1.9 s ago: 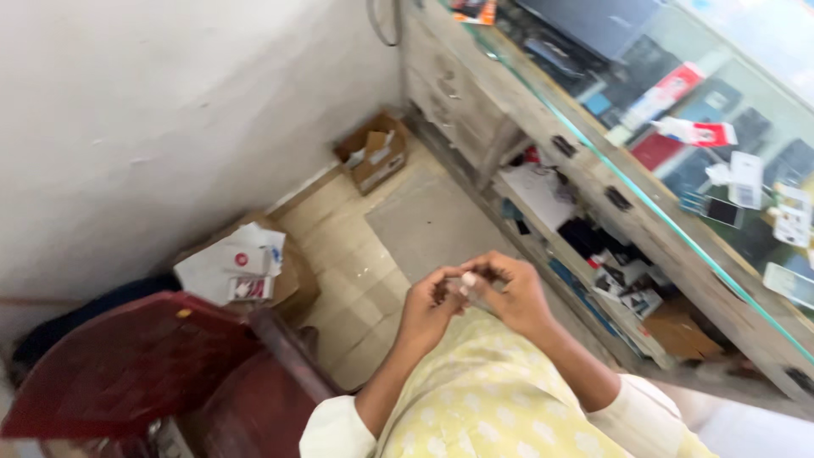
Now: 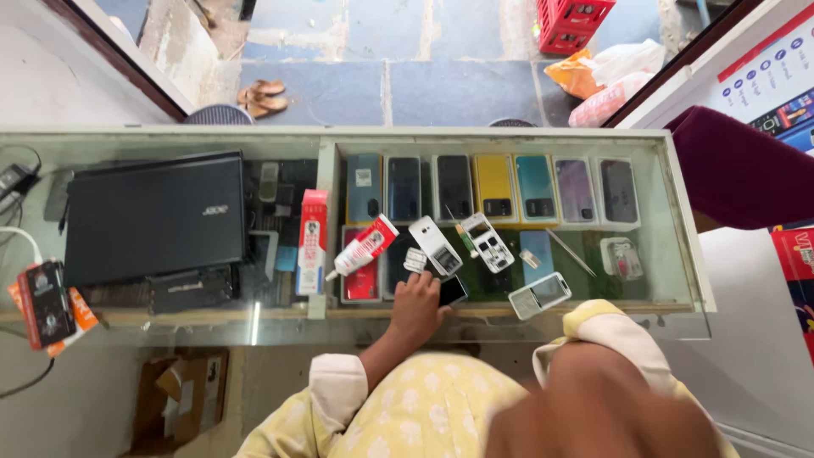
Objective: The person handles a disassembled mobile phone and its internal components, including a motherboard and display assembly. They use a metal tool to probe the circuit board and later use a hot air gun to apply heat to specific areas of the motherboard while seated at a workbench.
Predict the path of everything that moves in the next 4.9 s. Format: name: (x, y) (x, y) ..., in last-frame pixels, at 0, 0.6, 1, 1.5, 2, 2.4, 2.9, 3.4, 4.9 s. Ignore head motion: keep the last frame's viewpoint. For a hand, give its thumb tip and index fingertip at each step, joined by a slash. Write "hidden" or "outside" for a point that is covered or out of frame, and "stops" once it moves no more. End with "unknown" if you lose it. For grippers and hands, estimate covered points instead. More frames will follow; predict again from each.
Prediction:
blue phone motherboard: hidden (467, 283) (453, 287) (418, 295) (402, 281) (450, 280) (470, 266) (481, 263) (477, 265)
small black phone display: (450, 291) (476, 264) (463, 265) (439, 268) hidden hidden hidden hidden hidden
left hand: (450, 312)/(437, 289) (472, 285)/(454, 259) (464, 291)/(448, 256) (452, 295)/(435, 261) (387, 273)/(431, 250) (451, 289)/(468, 260) (475, 298)/(475, 253) (478, 296)/(478, 256) (461, 291)/(469, 273)
right hand: outside (490, 259)/(489, 247) (470, 262)/(468, 257) (455, 273)/(454, 258) (483, 267)/(477, 256) (494, 266)/(491, 258) (479, 278)/(479, 265) (483, 278)/(483, 267) (474, 301)/(483, 257)

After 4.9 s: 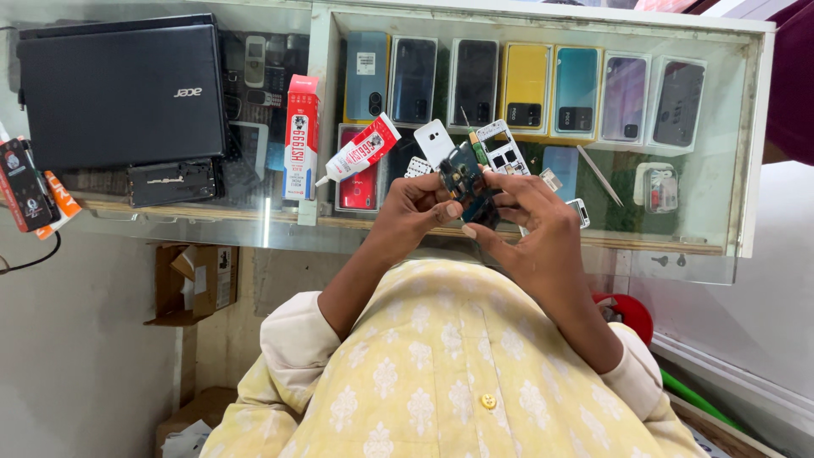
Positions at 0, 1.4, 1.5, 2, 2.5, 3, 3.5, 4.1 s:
blue phone motherboard: (468, 186) (505, 217) (516, 217) (501, 221) (496, 263) outside outside outside
left hand: (455, 210)/(469, 188) (476, 211)/(476, 204) (483, 211)/(482, 205) (470, 225)/(470, 219) (459, 253)/(463, 245) outside outside outside
right hand: (468, 224)/(487, 171) (524, 231)/(539, 193) (536, 220)/(543, 195) (531, 216)/(531, 194) (540, 277)/(540, 267) outside outside outside

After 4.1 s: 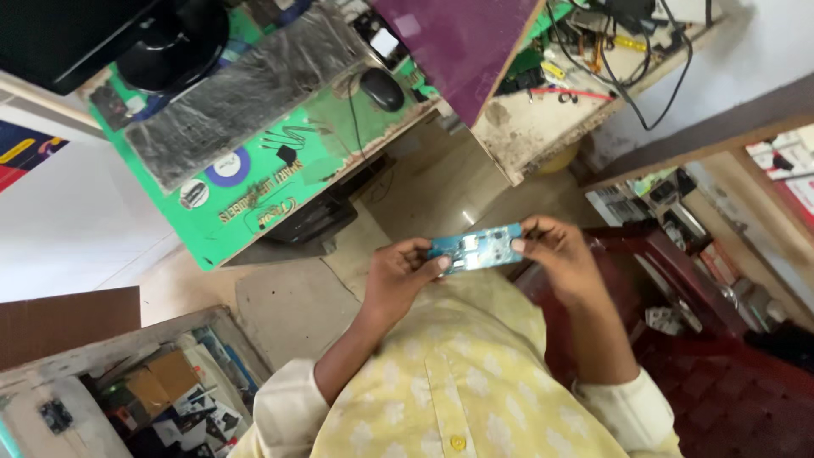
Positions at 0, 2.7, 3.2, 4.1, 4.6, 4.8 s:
blue phone motherboard: (476, 249) (493, 138) (494, 138) (508, 139) stops
black and yellow hot air gun: hidden hidden hidden (530, 191) (481, 227) (484, 223)
left hand: (443, 262)/(443, 251) (472, 157)/(453, 144) (475, 163)/(456, 147) (558, 202)/(548, 187) (508, 214)/(498, 219) (508, 213)/(499, 217)
right hand: (515, 245)/(517, 235) outside (657, 38)/outside (559, 229)/(555, 193) (545, 93)/(540, 89) (532, 89)/(530, 85)

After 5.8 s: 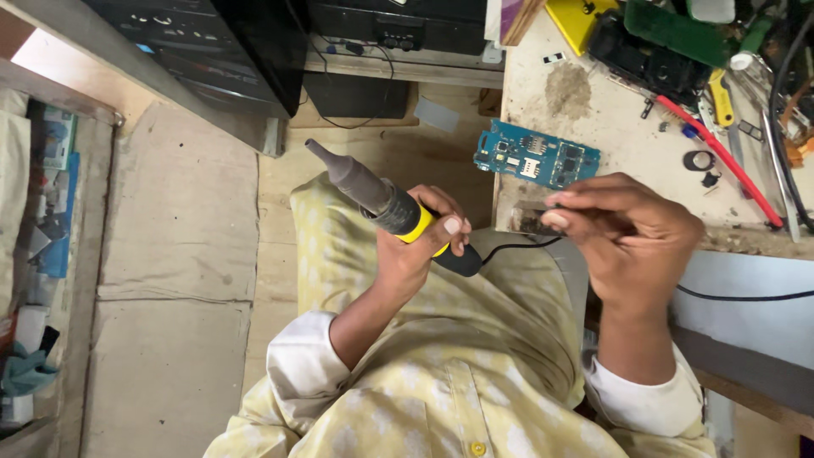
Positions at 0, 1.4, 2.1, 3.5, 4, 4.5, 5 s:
black and yellow hot air gun: (399, 214) (418, 231) (413, 230) (445, 193) stops
tiny metal component: (553, 207) (490, 238) (481, 239) (493, 168) stops
left hand: (455, 222)/(446, 218) (482, 242)/(476, 239) (471, 241)/(470, 236) (483, 209)/(491, 168) stops
right hand: (555, 212)/(571, 198) (497, 239)/(515, 222) (484, 243)/(490, 232) (503, 178)/(506, 162) stops

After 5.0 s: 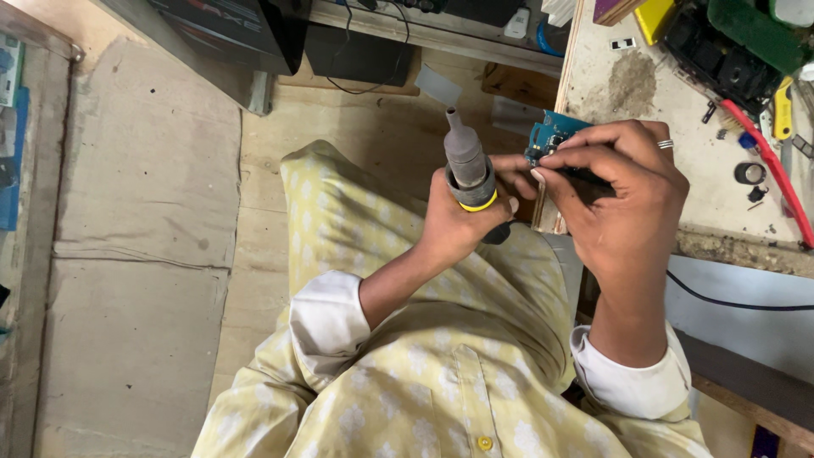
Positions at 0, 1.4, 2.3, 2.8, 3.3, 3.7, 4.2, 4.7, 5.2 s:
black and yellow hot air gun: (472, 183) (470, 179) (462, 192) (460, 202) (446, 207) (441, 206) (443, 212) (454, 197) (469, 198)
long metal tweezers: outside outside outside outside outside outside (807, 177) (784, 169) (751, 158)
left hand: (511, 206)/(527, 163) (512, 201)/(524, 161) (500, 203)/(496, 186) (504, 210)/(502, 204) (484, 210)/(481, 206) (482, 210)/(479, 205) (485, 216)/(483, 212) (496, 209)/(482, 194) (503, 217)/(498, 184)
right hand: (540, 171)/(556, 157) (542, 172)/(557, 162) (653, 241)/(644, 221) unknown

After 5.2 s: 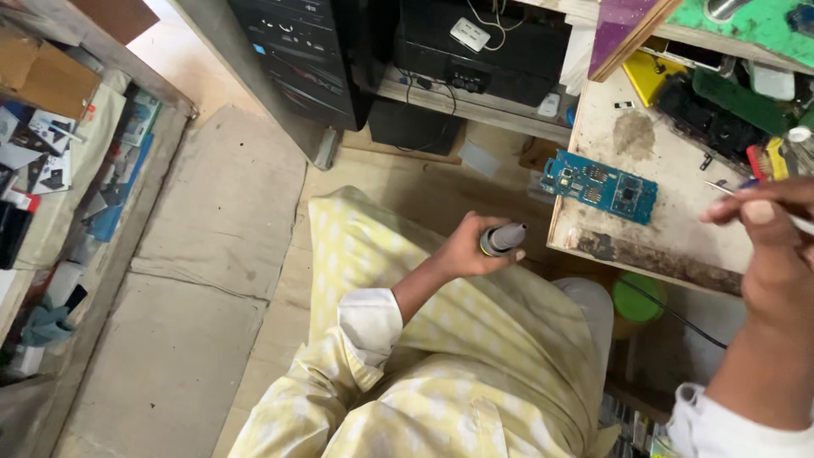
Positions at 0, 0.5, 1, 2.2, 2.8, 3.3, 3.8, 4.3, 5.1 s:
black and yellow hot air gun: (499, 239) (498, 241) (498, 234) (517, 220) stops
long metal tweezers: (750, 200) (667, 125) (655, 130) (640, 130) stops
left hand: (530, 258)/(526, 229) (527, 257)/(519, 240) (528, 248)/(516, 235) (541, 236)/(530, 220) stops
right hand: (755, 202)/(741, 210) (625, 145)/(622, 150) (625, 143)/(608, 160) (623, 146)/(611, 160) (619, 145)/(608, 159) stops

